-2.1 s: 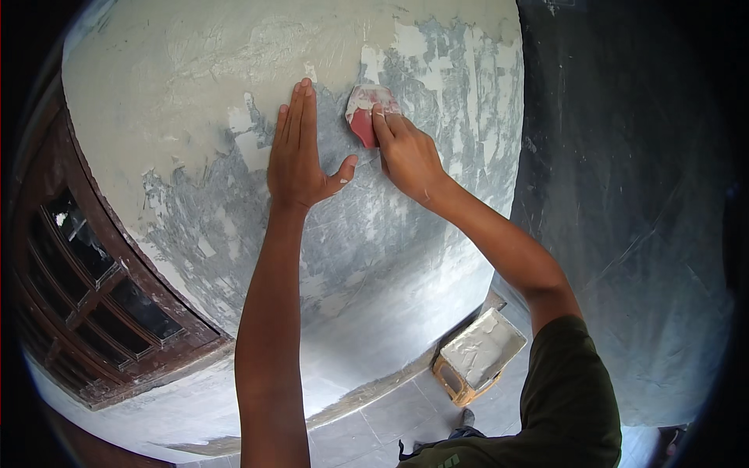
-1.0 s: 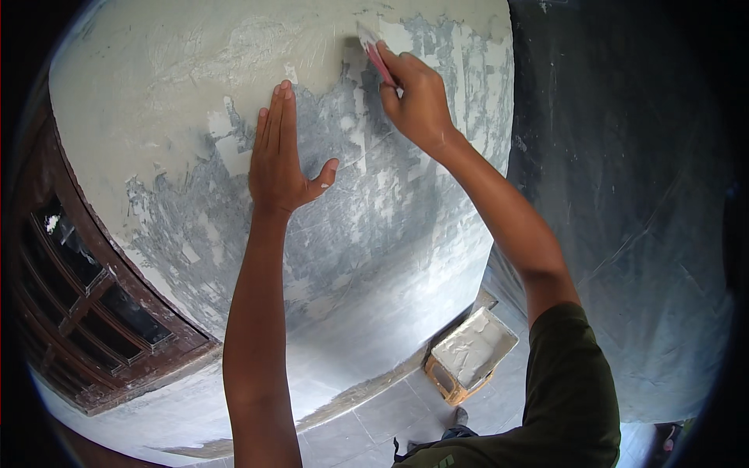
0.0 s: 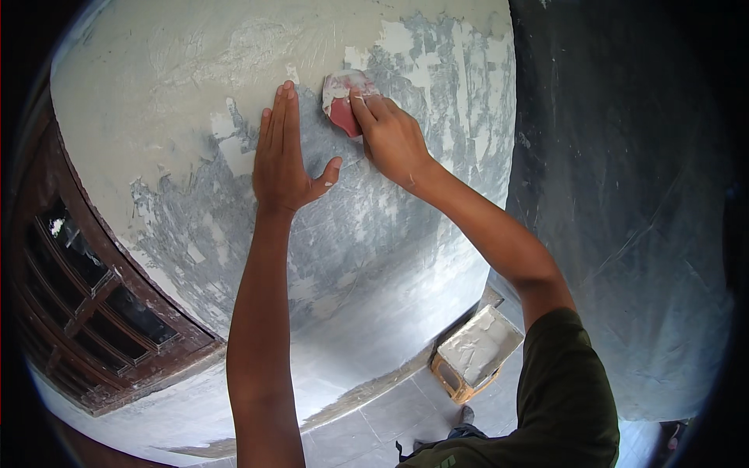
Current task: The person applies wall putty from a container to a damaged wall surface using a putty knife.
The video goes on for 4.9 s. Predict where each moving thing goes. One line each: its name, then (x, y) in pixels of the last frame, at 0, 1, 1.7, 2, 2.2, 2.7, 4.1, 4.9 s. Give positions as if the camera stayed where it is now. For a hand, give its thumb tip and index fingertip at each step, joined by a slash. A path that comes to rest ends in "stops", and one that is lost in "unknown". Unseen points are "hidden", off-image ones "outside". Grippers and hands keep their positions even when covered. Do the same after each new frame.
red plastic putty knife: (346, 98) (370, 86) (385, 10) (371, 57) (394, 19) (388, 29) (373, 37) (364, 47)
right hand: (370, 124)/(352, 89) (392, 109)/(379, 74) (401, 40)/(394, 13) (393, 92)/(377, 55) (410, 45)/(404, 16) (400, 58)/(395, 28) (390, 65)/(383, 35) (379, 102)/(364, 57)

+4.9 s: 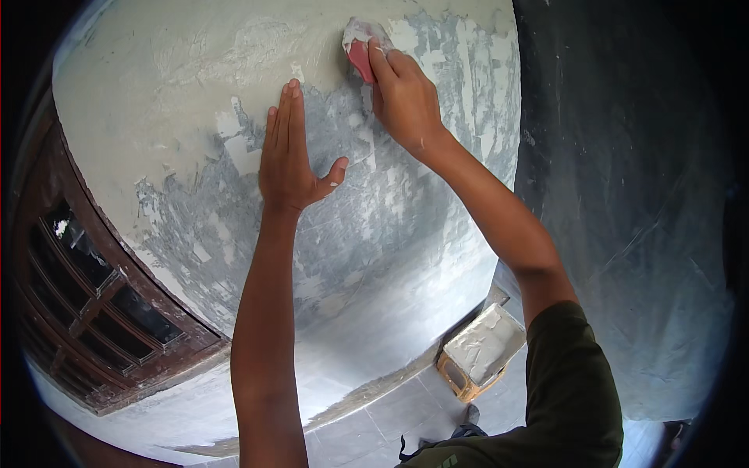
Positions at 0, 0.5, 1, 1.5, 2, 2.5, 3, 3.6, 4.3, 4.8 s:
red plastic putty knife: (364, 48) (365, 47) (371, 32) (349, 125) (343, 100) (366, 115) (474, 233) (502, 322) (505, 387) (516, 381)
right hand: (380, 101)/(364, 57) (384, 90)/(373, 49) (386, 75)/(378, 38) (368, 151)/(357, 113) (362, 124)/(349, 90) (387, 142)/(372, 112) (485, 241)/(477, 239) (504, 329)/(501, 330) (507, 389)/(507, 387) (517, 386)/(516, 387)

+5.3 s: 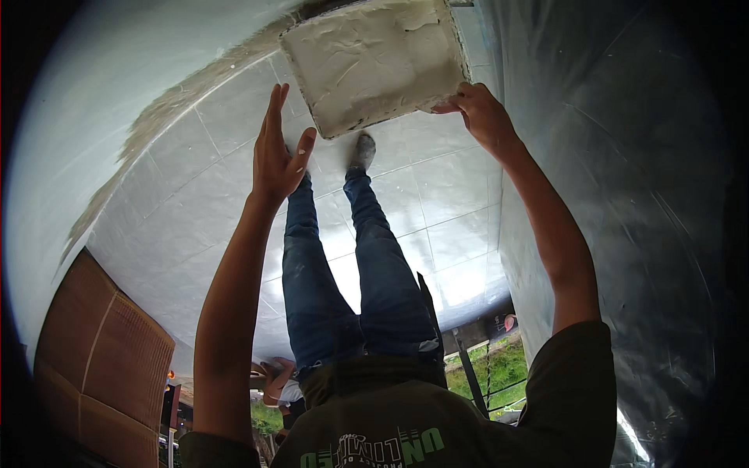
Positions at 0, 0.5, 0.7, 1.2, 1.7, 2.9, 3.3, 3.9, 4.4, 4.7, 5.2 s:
red plastic putty knife: (445, 104) (412, 106) (377, 108) (364, 109) (343, 95) (378, 100) (392, 97) (354, 85) (400, 65) (415, 104) (373, 154)
left hand: (319, 130)/(277, 83) (297, 136)/(258, 97) (297, 136)/(257, 96) (297, 133)/(260, 92) (299, 143)/(260, 102) (293, 157)/(253, 119) unknown
right hand: (463, 107)/(452, 106) (422, 103)/(419, 105) (396, 111)/(394, 112) (389, 108)/(385, 106) (367, 92)/(351, 91) (390, 93)/(370, 92) (401, 92)/(387, 89) (372, 87)/(364, 86) (413, 73)/(398, 56) (417, 107)/(412, 93) (379, 150)/(374, 146)

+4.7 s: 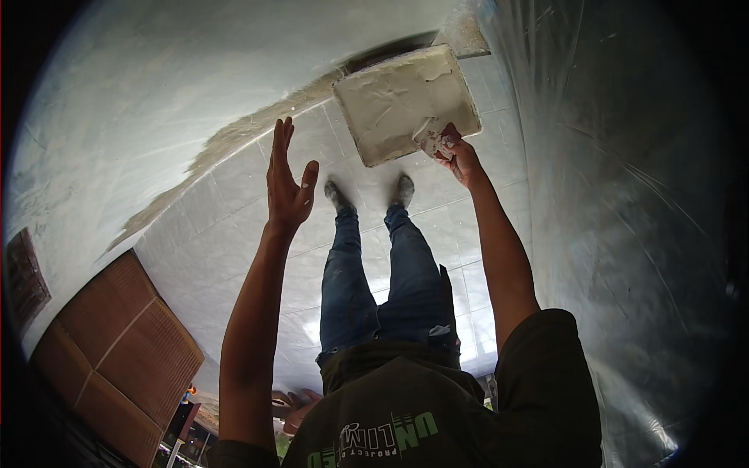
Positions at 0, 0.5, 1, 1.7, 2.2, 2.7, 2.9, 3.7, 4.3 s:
red plastic putty knife: (437, 139) (407, 185) (353, 122) hidden hidden hidden hidden hidden hidden
left hand: (318, 162)/(277, 119) (338, 164)/(301, 115) (242, 115)/(175, 57) unknown
right hand: (438, 141)/(434, 131) (412, 181)/(408, 179) (368, 132)/(358, 116) unknown

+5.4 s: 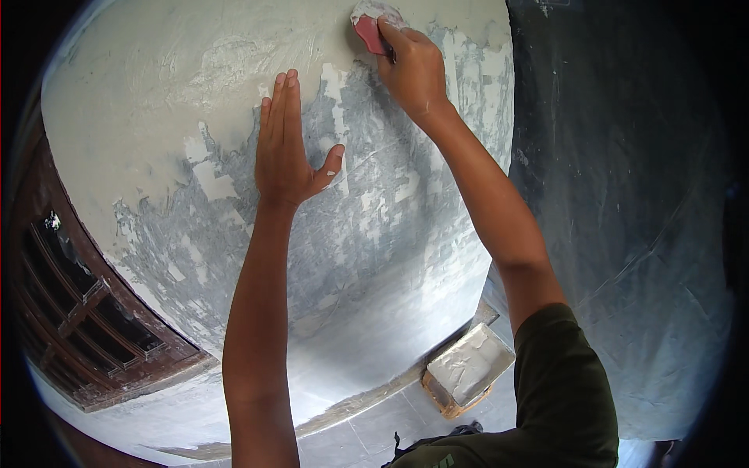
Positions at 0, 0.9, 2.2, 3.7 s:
red plastic putty knife: (376, 27) (397, 9) (371, 41) (413, 12)
right hand: (383, 60)/(377, 28) (411, 31)/(406, 12) (381, 71)/(378, 37) (421, 39)/(416, 9)

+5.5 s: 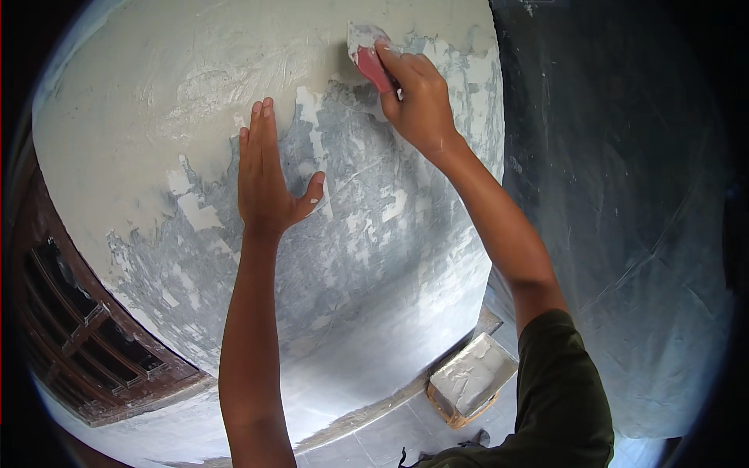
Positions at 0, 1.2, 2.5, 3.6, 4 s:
red plastic putty knife: (370, 55) (368, 62) (378, 68) (381, 73) (380, 53)
left hand: (319, 166)/(268, 106) (324, 162)/(268, 101) (318, 161)/(252, 103) unknown
right hand: (385, 82)/(376, 48) (380, 86)/(377, 67) (386, 102)/(383, 70) (387, 99)/(384, 70) (385, 83)/(384, 54)

